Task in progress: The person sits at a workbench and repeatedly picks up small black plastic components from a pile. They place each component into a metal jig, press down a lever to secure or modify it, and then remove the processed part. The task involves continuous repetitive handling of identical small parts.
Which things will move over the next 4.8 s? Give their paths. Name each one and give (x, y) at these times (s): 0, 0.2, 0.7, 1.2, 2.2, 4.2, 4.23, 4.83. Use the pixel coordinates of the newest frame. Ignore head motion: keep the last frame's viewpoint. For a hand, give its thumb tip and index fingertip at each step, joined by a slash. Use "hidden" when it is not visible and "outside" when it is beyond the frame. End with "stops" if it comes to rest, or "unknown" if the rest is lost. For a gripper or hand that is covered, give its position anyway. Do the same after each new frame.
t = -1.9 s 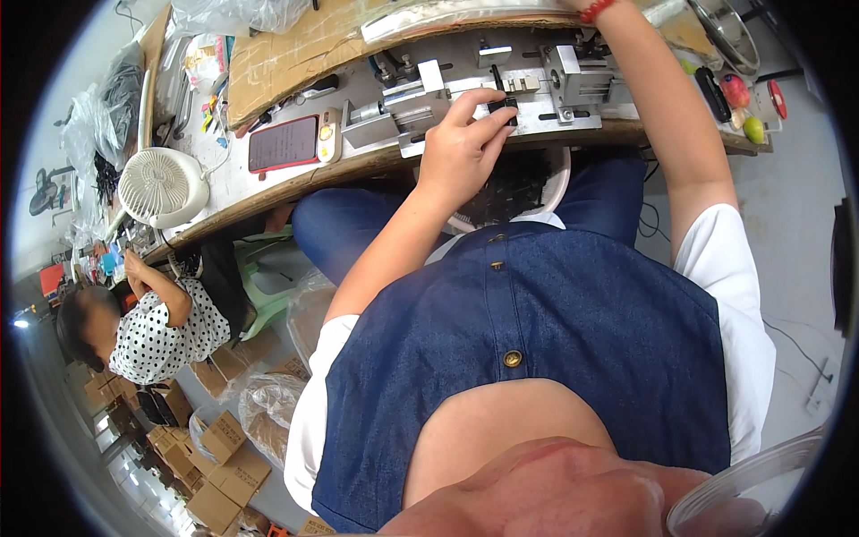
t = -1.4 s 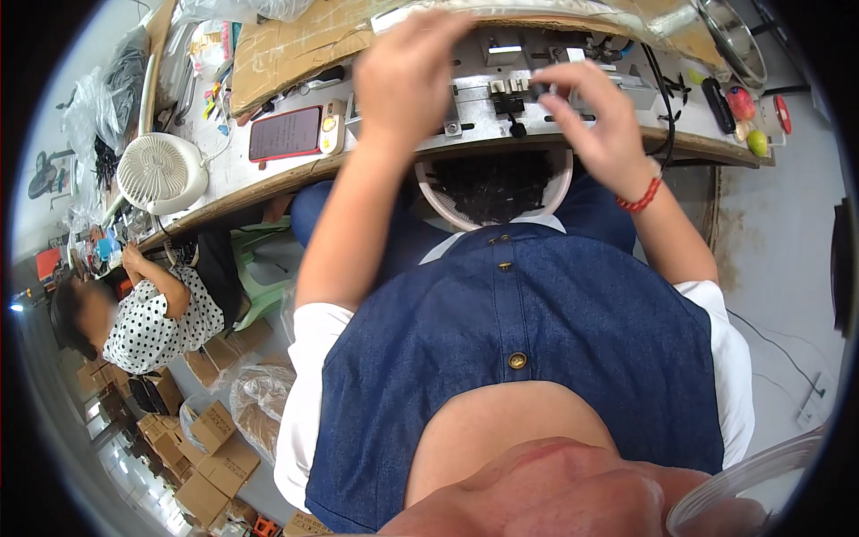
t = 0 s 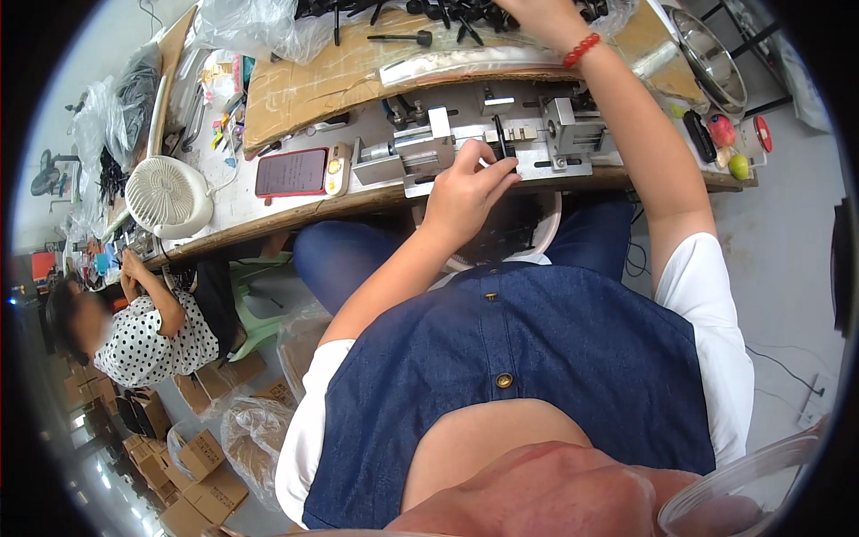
black plastic applicator stem: (503, 141) (502, 139) (504, 163) hidden hidden hidden hidden hidden
black plastic applicator stem: hidden hidden (527, 140) (501, 137) hidden hidden hidden hidden
black plastic applicator stem: hidden hidden hidden (401, 30) (506, 159) hidden hidden hidden
black plastic applicator stem: hidden hidden hidden hidden hidden (510, 146) (509, 146) (505, 171)
left hand: (513, 180)/(512, 162) (514, 173)/(513, 156) (491, 120)/(485, 92) (426, 33)/(413, 24) (495, 147)/(505, 127) (421, 13)/(424, 1) (415, 10)/outside (471, 90)/(469, 74)
right hand: outside outside (535, 167)/(532, 146) (513, 176)/(505, 160) (553, 91)/(552, 76) (524, 179)/(518, 164) (522, 179)/(516, 163) (517, 80)/(510, 60)

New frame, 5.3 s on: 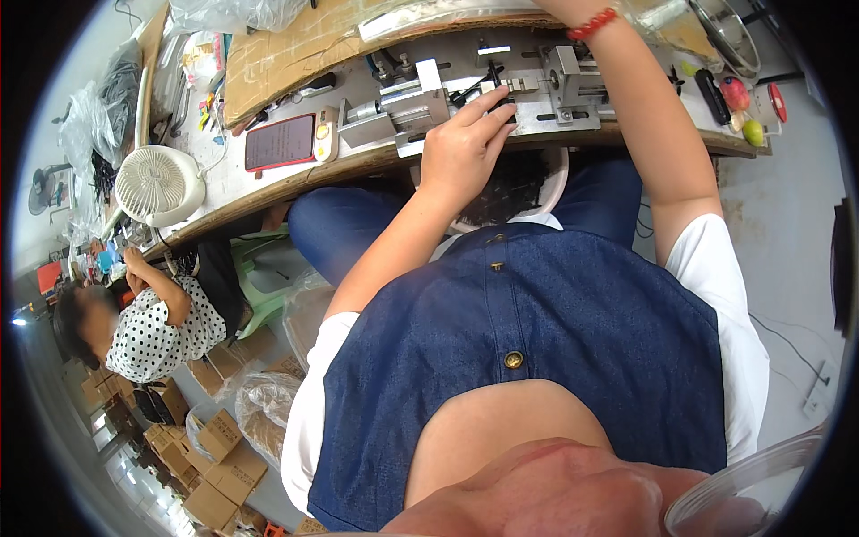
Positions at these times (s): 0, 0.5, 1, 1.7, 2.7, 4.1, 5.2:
black plastic applicator stem: (502, 94) (510, 140) hidden hidden hidden hidden hidden
black plastic applicator stem: hidden (533, 95) (506, 90) hidden hidden hidden hidden
left hand: (510, 128)/(514, 107) outside outside (517, 133)/(516, 110) outside outside (518, 127)/(519, 109)
right hand: outside (541, 122)/(536, 99) (519, 129)/(511, 108) outside (525, 130)/(513, 114) (529, 129)/(525, 112) outside

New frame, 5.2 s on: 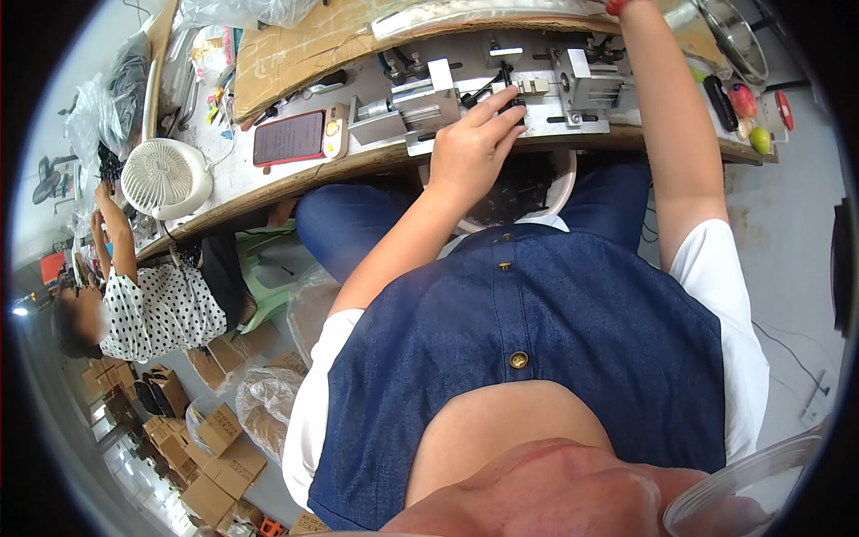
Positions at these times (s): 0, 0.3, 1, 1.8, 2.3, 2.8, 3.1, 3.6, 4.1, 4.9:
black plastic applicator stem: (511, 94) (505, 121) hidden hidden hidden hidden hidden hidden hidden hidden
black plastic applicator stem: hidden hidden hidden hidden (509, 98) (512, 102) (517, 132) hidden hidden hidden
black plastic applicator stem: hidden hidden hidden hidden hidden (564, 38) (523, 101) (513, 94) hidden hidden
left hand: (522, 128)/(523, 110) (510, 97)/(507, 71) outside outside (514, 129)/(517, 110) (516, 128)/(521, 101) outside outside (516, 129)/(518, 101) (528, 131)/(526, 101)
right hand: outside outside (532, 128)/(516, 112) outside outside (574, 62)/(571, 39) (535, 137)/(533, 119) (527, 130)/(519, 114) outside outside

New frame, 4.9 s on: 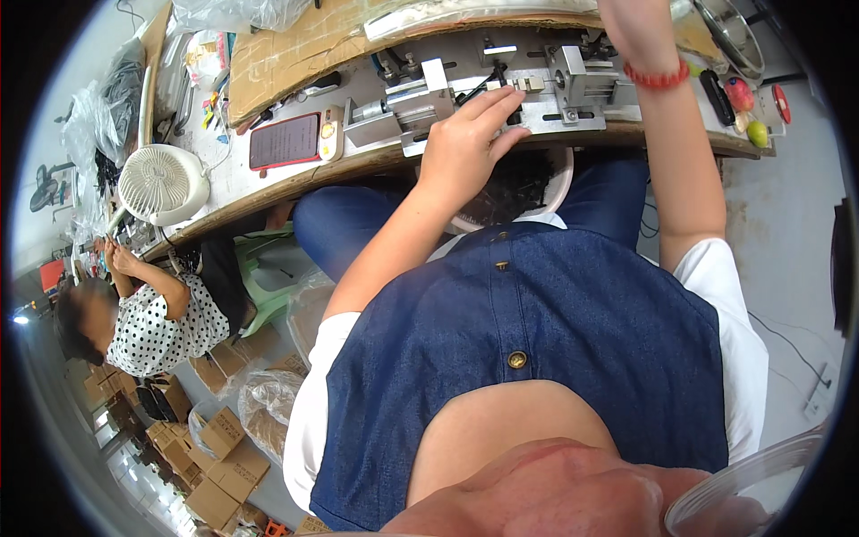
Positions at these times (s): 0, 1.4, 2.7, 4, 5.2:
left hand: (523, 131)/(521, 101) (515, 130)/(514, 107) outside (459, 42)/(478, 27) (515, 129)/(515, 112)
right hand: outside outside (526, 130)/(514, 114) (545, 100)/(539, 75) outside

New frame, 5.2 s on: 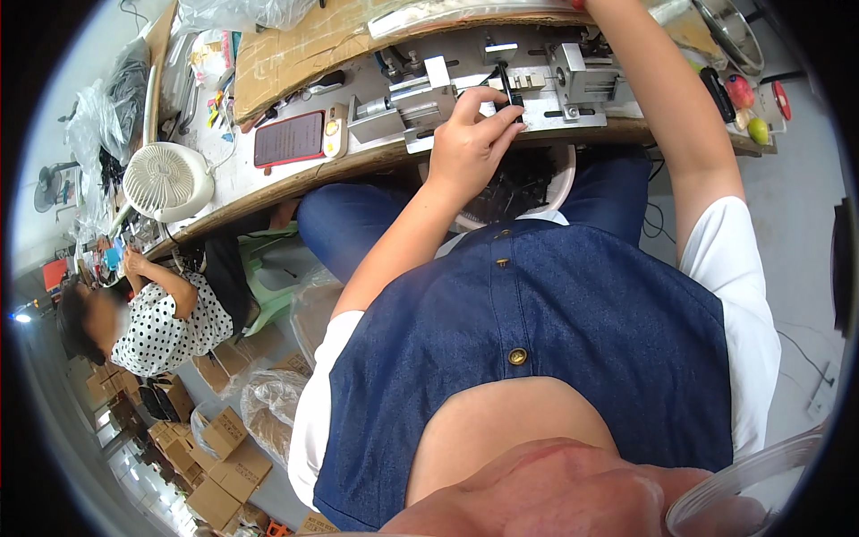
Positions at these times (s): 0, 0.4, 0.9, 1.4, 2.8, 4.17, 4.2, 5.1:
black plastic applicator stem: (486, 79) (486, 79) (486, 79) (486, 79) (480, 139) (498, 210) (501, 210) hidden
black plastic applicator stem: hidden (554, 16) (509, 93) (506, 88) hidden hidden hidden hidden
left hand: (520, 126)/(520, 109) (521, 123)/(520, 97) (448, 91)/(457, 79) (446, 123)/(465, 112) (499, 225)/(503, 203) (430, 137)/(443, 140) (399, 129)/(413, 130) (367, 13)/outside
right hand: outside (552, 10)/(541, 0) (523, 125)/(516, 111) (518, 123)/(515, 109) (494, 136)/(478, 116) (529, 227)/(520, 218) (530, 228)/(521, 217) outside

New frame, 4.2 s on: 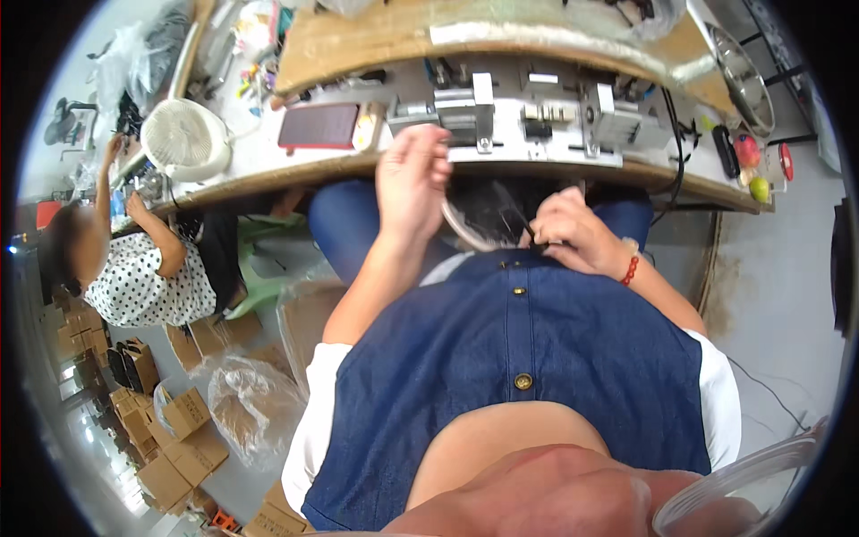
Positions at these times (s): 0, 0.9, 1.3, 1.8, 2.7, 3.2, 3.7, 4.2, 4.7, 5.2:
black plastic applicator stem: hidden hidden hidden hidden outside (533, 119) (536, 118) (540, 120) hidden hidden
black plastic applicator stem: hidden hidden hidden hidden hidden hidden hidden (593, 109) (539, 117) (541, 145)
left hand: (435, 133)/(447, 136) (421, 20)/outside (408, 9)/outside (461, 1)/outside outside (534, 148)/(538, 127) (547, 150)/(549, 133) (547, 152)/(550, 124) (515, 9)/outside outside
right hand: (539, 248)/(535, 236) outside outside outside outside outside outside (595, 129)/(593, 109) (548, 153)/(541, 138) (582, 71)/(580, 53)

